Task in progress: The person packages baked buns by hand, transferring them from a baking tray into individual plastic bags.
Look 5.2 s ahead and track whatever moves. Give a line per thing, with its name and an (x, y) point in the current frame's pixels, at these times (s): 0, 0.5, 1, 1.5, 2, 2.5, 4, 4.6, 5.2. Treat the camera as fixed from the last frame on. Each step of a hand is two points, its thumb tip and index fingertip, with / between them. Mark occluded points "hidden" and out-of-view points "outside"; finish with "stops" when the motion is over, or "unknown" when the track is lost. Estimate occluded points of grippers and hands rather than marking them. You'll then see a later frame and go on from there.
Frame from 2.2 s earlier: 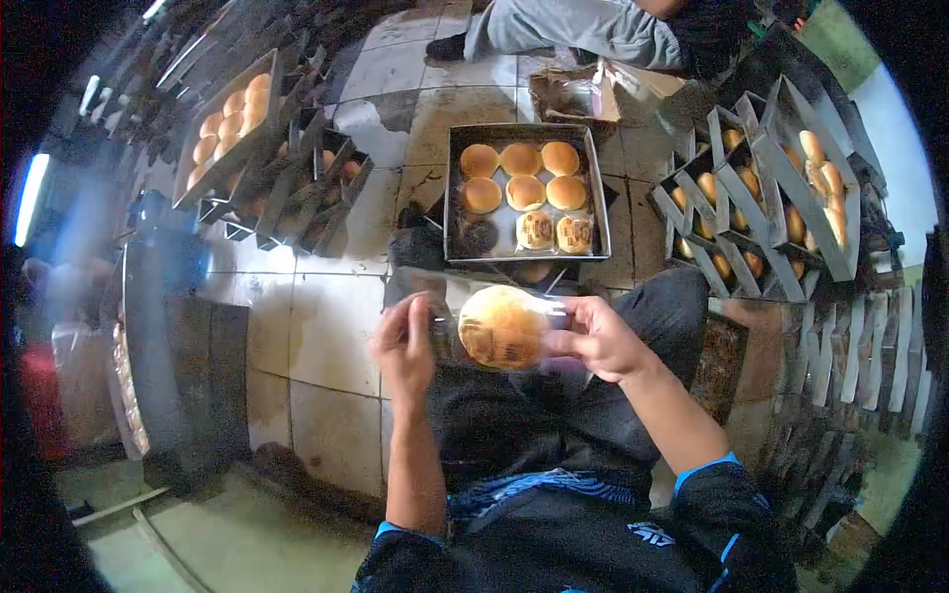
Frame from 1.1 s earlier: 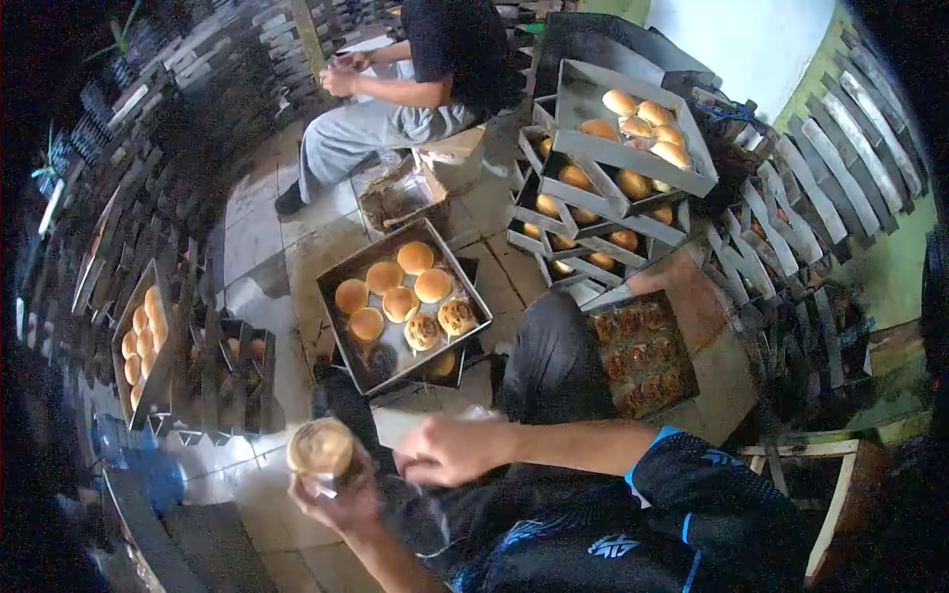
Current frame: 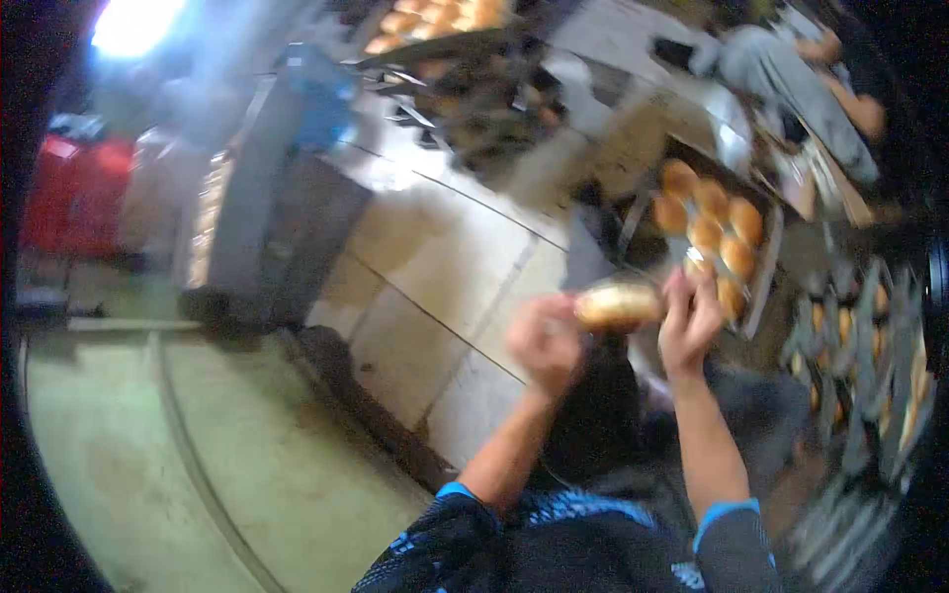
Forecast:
round golden bun: (617, 305) (562, 379) (658, 252) stops
round golden bun: (737, 256) (737, 256) (737, 256) (737, 256) (737, 256) (740, 263) (612, 293) (613, 305) (601, 304)
clear printed plastic bag: (617, 305) (567, 381) (658, 252) stops
clear printed plastic bag: hidden hidden hidden (667, 396) (634, 332) (629, 389) (593, 295) (608, 314) (585, 308)
left hand: (564, 303)/(569, 305) (543, 375)/(543, 388) (671, 360)/(660, 348) (690, 400)/(673, 393) (636, 285)/(631, 286) (601, 250)/(602, 252) (608, 316)/(650, 286) (607, 309)/(652, 302) (580, 338)/(577, 334)
right hand: (674, 274)/(675, 300) (660, 378)/(668, 366) (688, 274)/(693, 280) (711, 411)/(711, 406) (760, 341)/(758, 335) (756, 241)/(750, 249) (654, 464)/(666, 424) (698, 406)/(710, 392) (675, 346)/(684, 338)

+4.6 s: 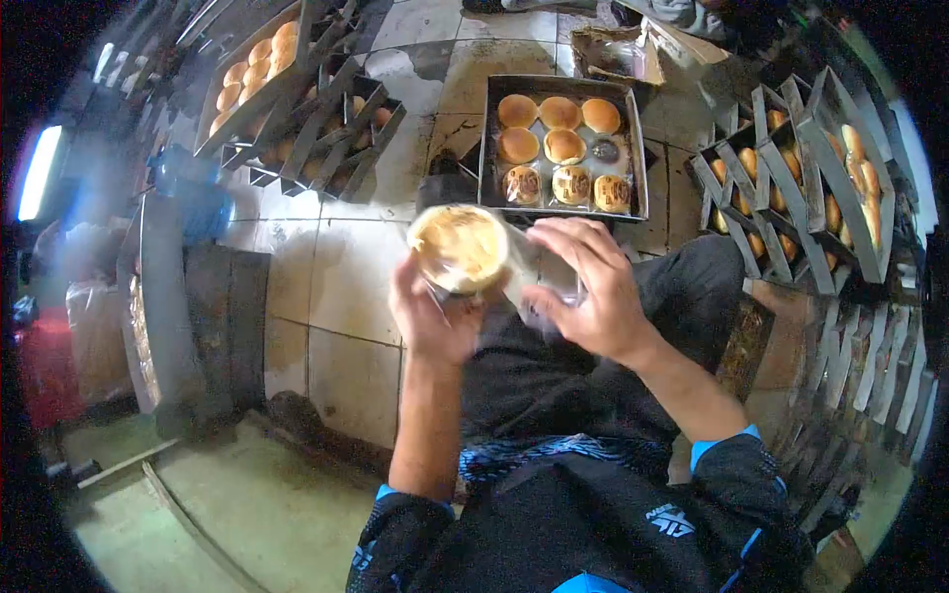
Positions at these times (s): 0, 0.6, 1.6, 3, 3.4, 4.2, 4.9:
round golden bun: (458, 248) (449, 253) (471, 249) (615, 151) stops
clear printed plastic bag: (477, 259) (457, 267) (479, 252) (615, 151) stops
clear printed plastic bag: hidden hidden hidden (581, 305) (582, 311) (491, 202) (583, 309)
left hand: (402, 250)/(456, 224) (396, 286)/(391, 284) (384, 252)/(391, 255) (570, 303)/(566, 300) (564, 317)/(559, 311) (435, 212)/(440, 213) (546, 315)/(547, 304)
right hand: (524, 293)/(530, 273) (490, 250)/(492, 238) (470, 179)/(485, 198) (589, 317)/(587, 300) (595, 310)/(592, 299) (549, 181)/(546, 170) (623, 292)/(615, 288)

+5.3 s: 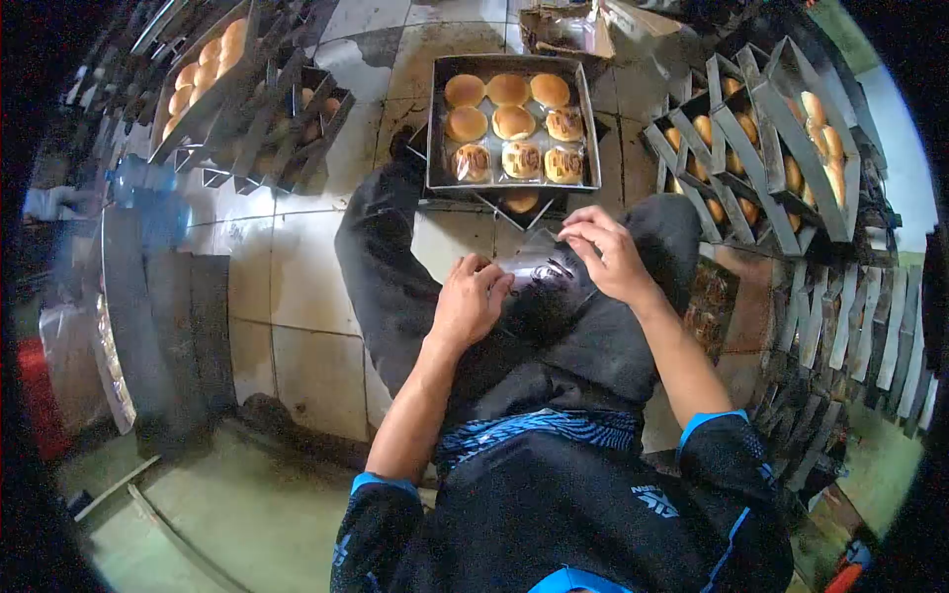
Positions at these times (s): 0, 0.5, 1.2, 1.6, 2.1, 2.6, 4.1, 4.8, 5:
round golden bun: (550, 90) (550, 90) (559, 98) (546, 133) (452, 218) (421, 276) (423, 252) (412, 249) (418, 302)
clear printed plastic bag: (537, 267) (476, 228) (453, 229) (455, 180) (363, 145) (386, 216) (434, 273) (418, 253) (425, 306)
left hand: (509, 283)/(502, 271) (398, 163)/(407, 166) (369, 149)/(371, 156) (396, 145)/(399, 149) (354, 213)/(433, 146) (341, 358)/(363, 195) (341, 272)/(333, 276) (345, 272)/(354, 280) (357, 327)/(364, 330)
right hand: (570, 240)/(567, 232) (518, 152)/(515, 141) (543, 74)/(553, 77) (576, 102)/(555, 103) (500, 274)/(454, 238) (487, 360)/(415, 331) (460, 219)/(465, 209) (435, 206)/(453, 229) (468, 256)/(483, 269)

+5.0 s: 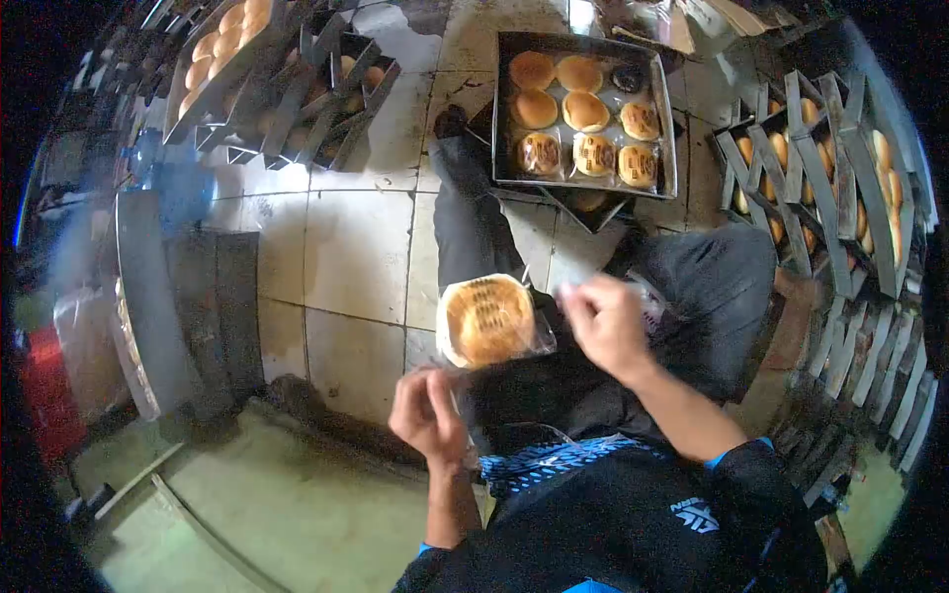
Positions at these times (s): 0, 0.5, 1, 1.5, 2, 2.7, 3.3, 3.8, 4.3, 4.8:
round golden bun: (486, 320) (580, 155) (634, 78) stops
round golden bun: (580, 74) (580, 74) (580, 74) (580, 74) (585, 80) (590, 196) (520, 339) (513, 203) (432, 206) (457, 228)
clear printed plastic bag: (491, 322) (580, 155) (634, 78) stops
clear printed plastic bag: hidden hidden hidden (528, 240) (563, 318) (510, 225) (383, 218) (494, 191) (426, 213) (472, 239)
left hand: (432, 371)/(439, 372) (430, 274)/(440, 270) (544, 277)/(504, 240) (468, 204)/(473, 212) (436, 183)/(431, 186) (475, 178)/(475, 169) (434, 569)/(533, 316) (547, 335)/(531, 235) (389, 271)/(452, 196) (426, 265)/(482, 222)
right hand: (565, 296)/(577, 309) (589, 124)/(600, 126) (672, 299)/(667, 294) (664, 223)/(657, 211) (555, 51)/(564, 52) (631, 207)/(609, 151) (630, 479)/(589, 484) (607, 429)/(595, 378) (609, 547)/(608, 538) (602, 338)/(602, 317)

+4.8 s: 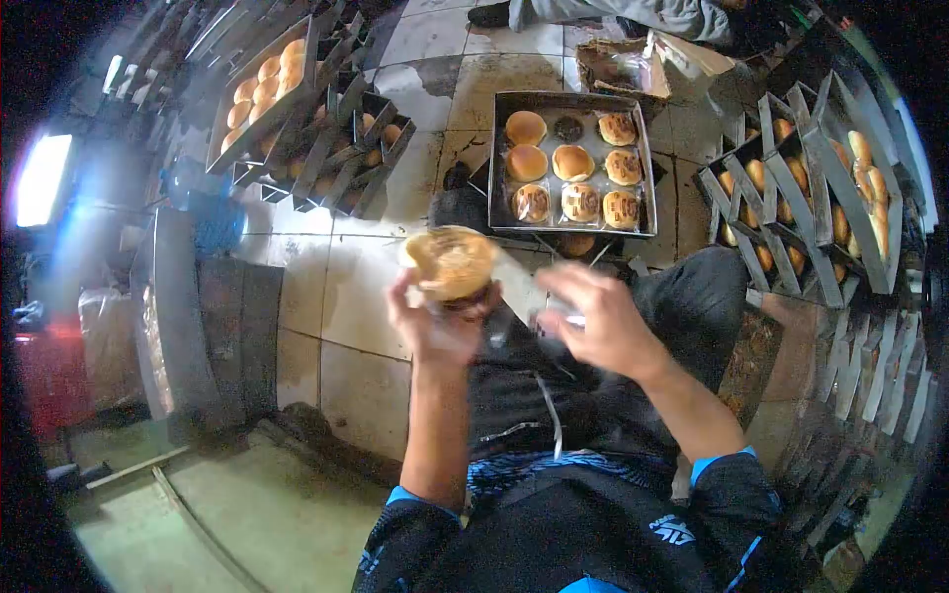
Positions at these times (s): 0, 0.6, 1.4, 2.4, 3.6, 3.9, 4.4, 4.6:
round golden bun: (449, 262) (497, 304) (503, 360) (576, 123) stops
clear printed plastic bag: (467, 277) (504, 328) (507, 363) (576, 123) stops
clear printed plastic bag: hidden hidden hidden (576, 315) (559, 259) (474, 228) (479, 211) (491, 208)
left hand: (406, 270)/(451, 244) (409, 320)/(401, 316) (437, 370)/(438, 371) (562, 325)/(563, 317) (498, 254)/(503, 243) (412, 232)/(415, 235) (422, 217)/(426, 217) (425, 214)/(431, 215)
right hand: (537, 326)/(536, 310) (525, 280)/(527, 269) (522, 328)/(532, 344) (586, 303)/(585, 298) (638, 216)/(636, 212) (543, 164)/(547, 156) (566, 168)/(573, 155) (600, 147)/(595, 144)

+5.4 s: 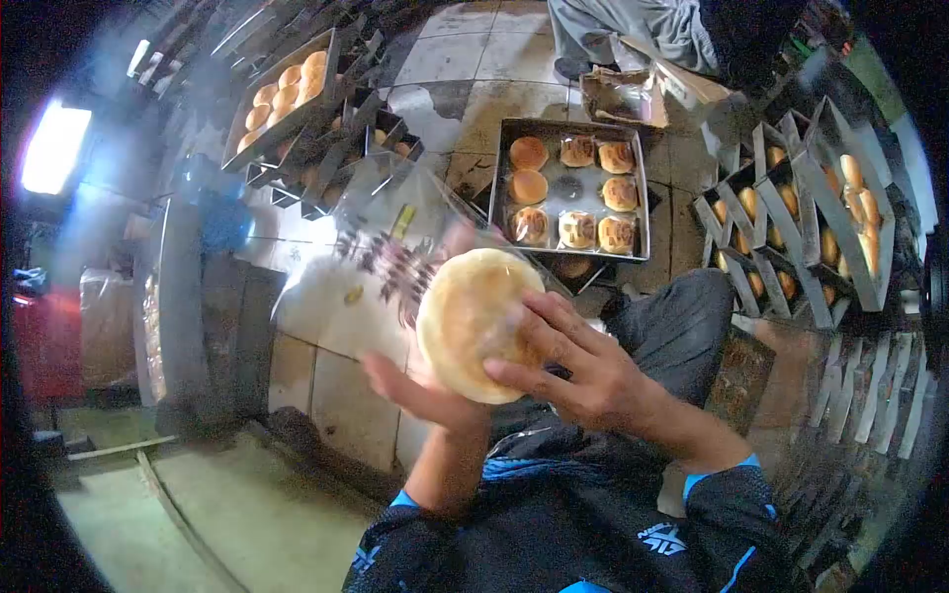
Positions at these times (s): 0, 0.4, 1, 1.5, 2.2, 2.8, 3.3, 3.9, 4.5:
round golden bun: (480, 323) (443, 257) (469, 275) (449, 276) (434, 271) (471, 305) (710, 283) (871, 150) (871, 150)
clear printed plastic bag: (415, 267) (457, 280) (471, 295) (434, 274) (424, 263) (474, 301) (715, 282) (871, 150) (871, 150)
left hand: (367, 351)/(461, 252) (420, 300)/(465, 248) (411, 281)/(461, 256) (420, 326)/(412, 321) (403, 299)/(409, 305) (463, 316)/(441, 270) (557, 349)/(561, 342) (570, 346)/(567, 342) (538, 297)/(542, 308)
right hand: (534, 389)/(491, 360) (520, 404)/(488, 368) (526, 312)/(534, 293) (523, 277)/(525, 262) (489, 246)/(503, 268) (521, 351)/(532, 328) (701, 291)/(709, 276) (775, 217)/(772, 219) (654, 305)/(656, 295)

